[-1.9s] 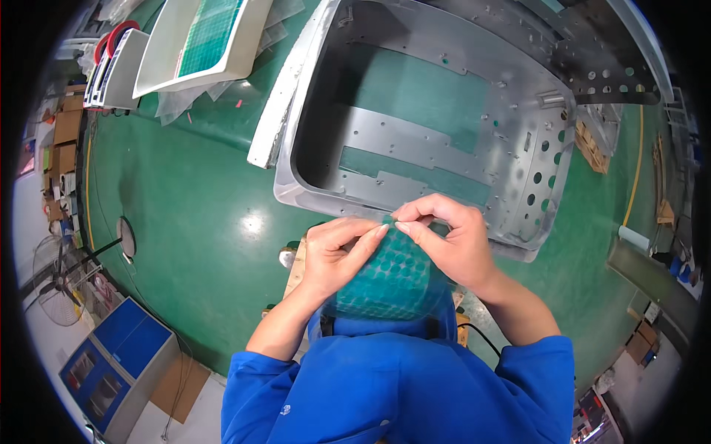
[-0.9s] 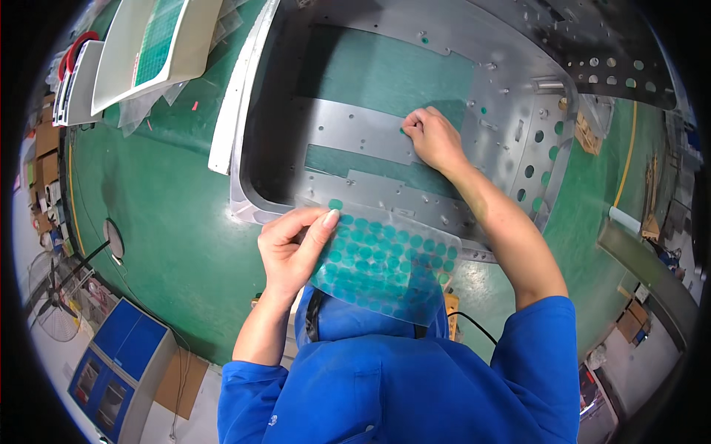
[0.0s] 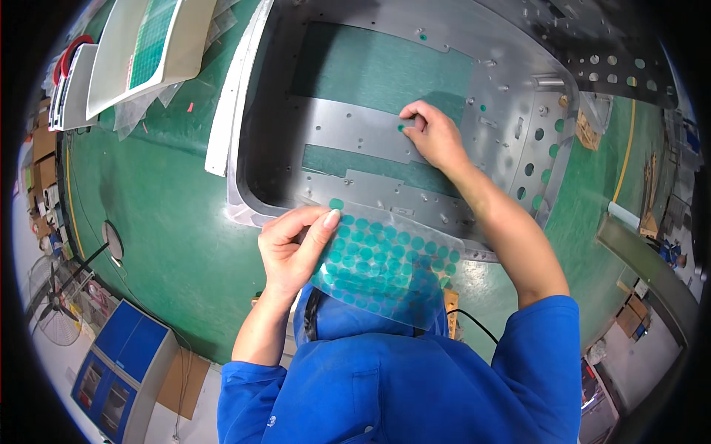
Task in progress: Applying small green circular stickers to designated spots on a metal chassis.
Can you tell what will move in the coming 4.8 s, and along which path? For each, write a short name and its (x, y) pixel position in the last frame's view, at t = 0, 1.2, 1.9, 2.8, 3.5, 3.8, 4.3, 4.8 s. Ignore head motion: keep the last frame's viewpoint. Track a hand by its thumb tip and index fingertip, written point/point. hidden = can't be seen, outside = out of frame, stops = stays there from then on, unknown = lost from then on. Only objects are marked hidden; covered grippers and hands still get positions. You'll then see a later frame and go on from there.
clear sheets of green dot stickers: (386, 264) (342, 308) (364, 294) hidden (370, 289) (358, 291) (322, 277) (322, 298)
small green round sticker: (336, 204) (324, 263) (412, 150) stops
left hand: (333, 218)/(333, 215) (323, 273)/(320, 268) (333, 258)/(330, 254) unknown
right hand: (406, 129)/(408, 123) (340, 262)/(337, 253) (419, 148)/(420, 147) (416, 152)/(416, 150) (412, 153)/(417, 143) (411, 130)/(419, 123) (353, 274)/(356, 259) (368, 272)/(365, 267)

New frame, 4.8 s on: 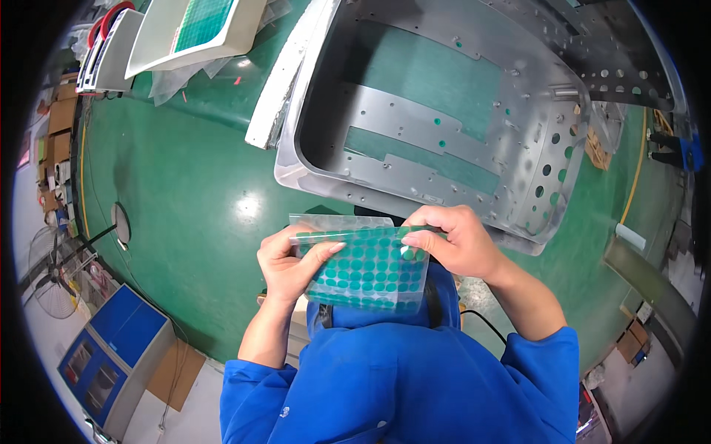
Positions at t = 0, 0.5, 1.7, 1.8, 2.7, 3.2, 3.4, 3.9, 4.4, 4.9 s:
clear sheets of green dot stickers: (362, 264) (360, 258) (304, 269) (304, 268) (312, 266) (313, 265) (314, 266) (305, 249) (301, 239) (287, 235)
small green round sticker: hidden (416, 215) (387, 163) stops
left hand: (339, 244)/(324, 238) (326, 243)/(315, 240) (253, 253)/(245, 248) (254, 252)/(246, 247) (262, 248)/(254, 244) (264, 252)/(250, 241) (272, 245)/(263, 238) (269, 216)/(260, 212) (253, 220)/(243, 216) (243, 228)/(232, 221)
right hand: (410, 241)/(407, 237) (425, 222)/(417, 216) (400, 167)/(398, 166) (398, 167)/(398, 166) (396, 169)/(394, 158) (406, 139)/(407, 128) (361, 209)/(355, 190) (354, 183)/(350, 171) (366, 52)/(362, 51) (364, 56)/(356, 55)

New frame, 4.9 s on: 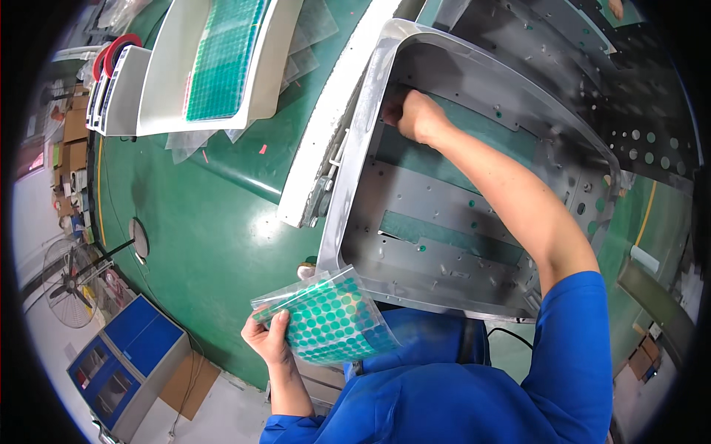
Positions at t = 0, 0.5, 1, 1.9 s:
right hand: (397, 121)/(387, 118) (392, 119)/(389, 119) (388, 115)/(391, 117) (398, 143)/(394, 134)

